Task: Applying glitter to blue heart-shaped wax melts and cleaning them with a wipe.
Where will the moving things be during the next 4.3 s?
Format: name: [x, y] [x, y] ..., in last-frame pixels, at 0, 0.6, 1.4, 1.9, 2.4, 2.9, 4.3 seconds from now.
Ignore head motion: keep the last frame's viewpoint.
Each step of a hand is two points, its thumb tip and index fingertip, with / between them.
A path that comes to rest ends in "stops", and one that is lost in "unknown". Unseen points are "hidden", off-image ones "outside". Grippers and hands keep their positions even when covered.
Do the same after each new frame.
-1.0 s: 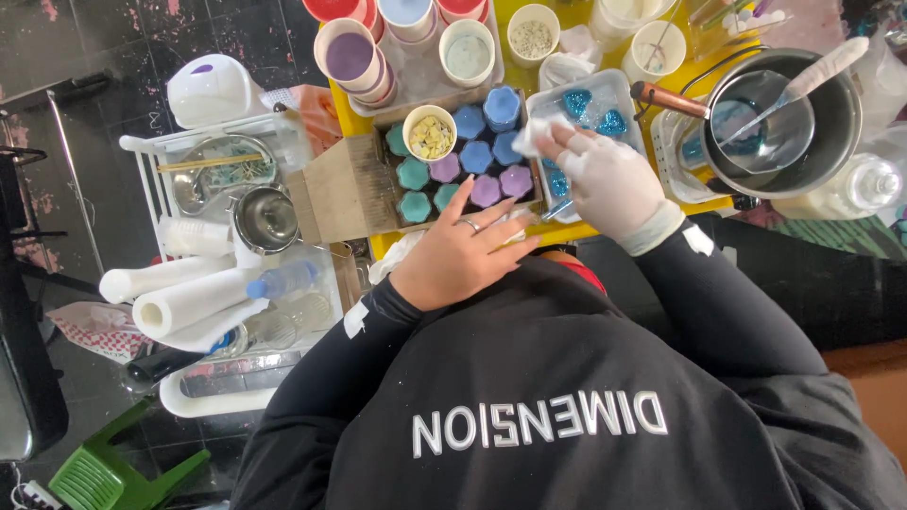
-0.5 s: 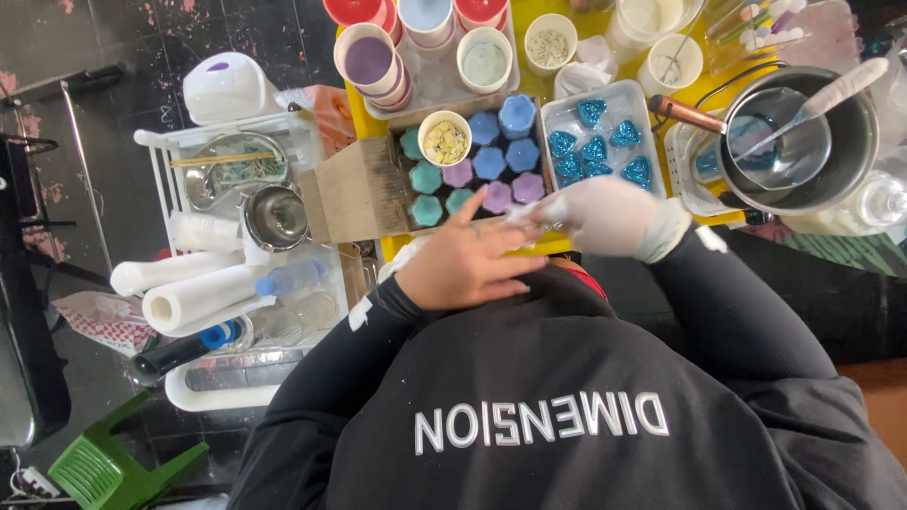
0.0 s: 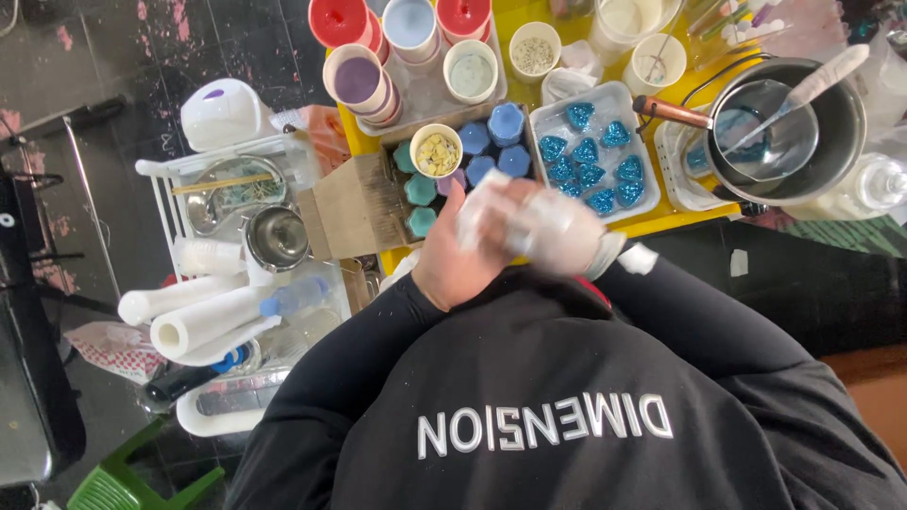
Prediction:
white wipe: [483, 207] [449, 263] [527, 237] [527, 237] [527, 237] hidden hidden
small blue-tinted plastic dropper: [560, 217] [560, 217] [560, 217] [555, 227] [628, 221] [683, 226] [674, 218]
left hand: [446, 177]/[533, 187] [343, 214]/[416, 185] [467, 240]/[477, 249] [498, 255]/[482, 263] [536, 244]/[537, 238] [553, 214]/[544, 221] [549, 220]/[539, 222]
right hand: [515, 253]/[480, 233] [488, 266]/[478, 262] [568, 239]/[571, 228] [556, 237]/[551, 224] [607, 243]/[618, 221] [642, 252]/[650, 227] [639, 242]/[640, 219]

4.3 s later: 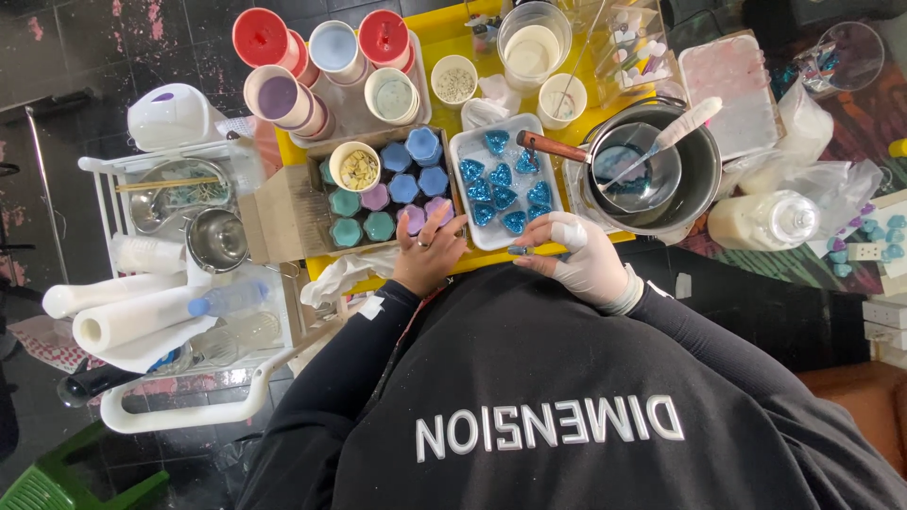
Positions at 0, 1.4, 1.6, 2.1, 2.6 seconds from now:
small blue-tinted plastic dropper: [522, 251] [518, 249] [523, 247] [528, 258] [572, 228]
left hand: [464, 242]/[455, 243] [514, 262]/[498, 204] [515, 256]/[488, 205] [513, 251]/[506, 204] [461, 224]/[465, 201]
right hand: [521, 269]/[522, 247] [517, 265]/[523, 239] [513, 260]/[519, 239] [515, 278]/[513, 234] [578, 237]/[552, 214]

